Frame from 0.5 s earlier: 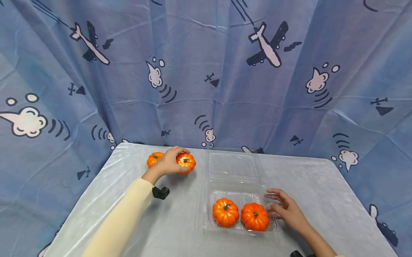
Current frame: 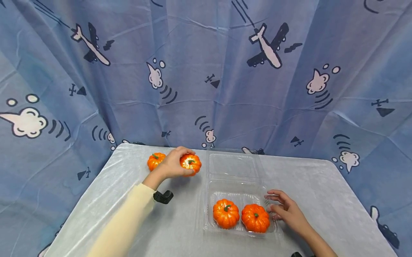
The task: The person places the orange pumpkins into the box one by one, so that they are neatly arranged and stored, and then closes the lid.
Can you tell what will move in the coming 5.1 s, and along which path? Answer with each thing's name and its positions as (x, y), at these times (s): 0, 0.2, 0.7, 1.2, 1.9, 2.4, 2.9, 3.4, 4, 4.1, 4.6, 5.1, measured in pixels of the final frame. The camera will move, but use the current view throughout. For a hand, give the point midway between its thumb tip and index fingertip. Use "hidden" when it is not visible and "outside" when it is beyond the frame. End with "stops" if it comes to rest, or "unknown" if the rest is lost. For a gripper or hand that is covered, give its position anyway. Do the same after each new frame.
small orange pumpkin: (190, 164) (194, 166) (204, 169) (217, 174) (231, 179) (238, 182) (243, 183) (245, 188) (248, 192) stops
left hand: (202, 163) (205, 164) (215, 169) (228, 173) (241, 177) (247, 179) (254, 182) (257, 188) (260, 192) (260, 192) (259, 191) (256, 189)

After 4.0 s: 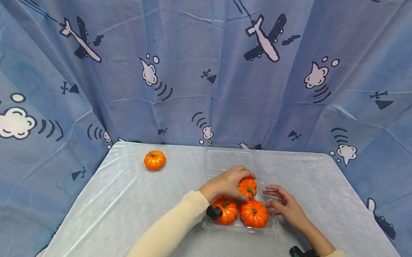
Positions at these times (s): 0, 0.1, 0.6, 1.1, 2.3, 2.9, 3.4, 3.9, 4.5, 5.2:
left hand: (258, 189) (258, 188) (258, 188) (255, 185) (257, 185) (259, 186) (259, 188) (258, 186) (250, 178) (232, 170)

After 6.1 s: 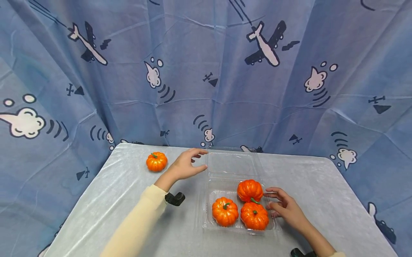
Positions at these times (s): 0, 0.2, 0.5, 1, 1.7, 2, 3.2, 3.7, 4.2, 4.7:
left hand: (214, 160) (208, 156) (200, 152) (181, 142) (165, 143) (163, 147) (163, 157) (162, 157) (163, 160) (165, 161)

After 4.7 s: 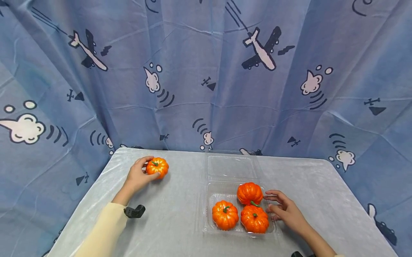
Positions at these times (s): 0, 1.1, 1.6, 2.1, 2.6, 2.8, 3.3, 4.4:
small orange pumpkin: (157, 168) (173, 166) (187, 168) (199, 172) (213, 177) (217, 179) (221, 183) (222, 188)
left hand: (164, 165) (180, 163) (194, 166) (207, 169) (220, 175) (224, 177) (229, 182) (231, 187)

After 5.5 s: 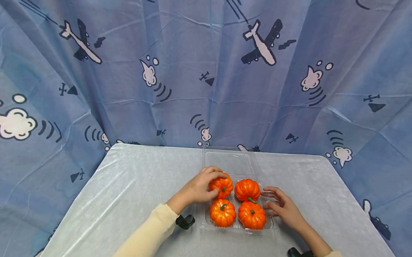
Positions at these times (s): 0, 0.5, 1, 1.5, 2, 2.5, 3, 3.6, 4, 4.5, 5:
left hand: (229, 184) (228, 185) (227, 185) (228, 186) (229, 188) (229, 189) (221, 171) (210, 163) stops

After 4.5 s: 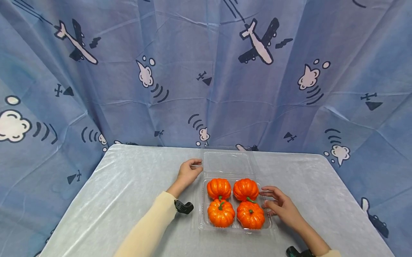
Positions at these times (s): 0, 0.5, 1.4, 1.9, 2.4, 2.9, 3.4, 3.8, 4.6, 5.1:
clear plastic hinged box lid: (227, 162) (228, 158) (228, 151) (231, 151) (233, 152) (236, 157) (238, 165) (238, 174) (238, 191) (236, 200)
left hand: (209, 164) (209, 162) (207, 159) (207, 160) (208, 161) (205, 165) (204, 172) (205, 177) (206, 191) (206, 198)
right hand: (269, 194) (269, 194) (270, 196) (270, 196) (270, 196) (270, 196) (271, 197) (275, 198) (282, 199) (283, 203)

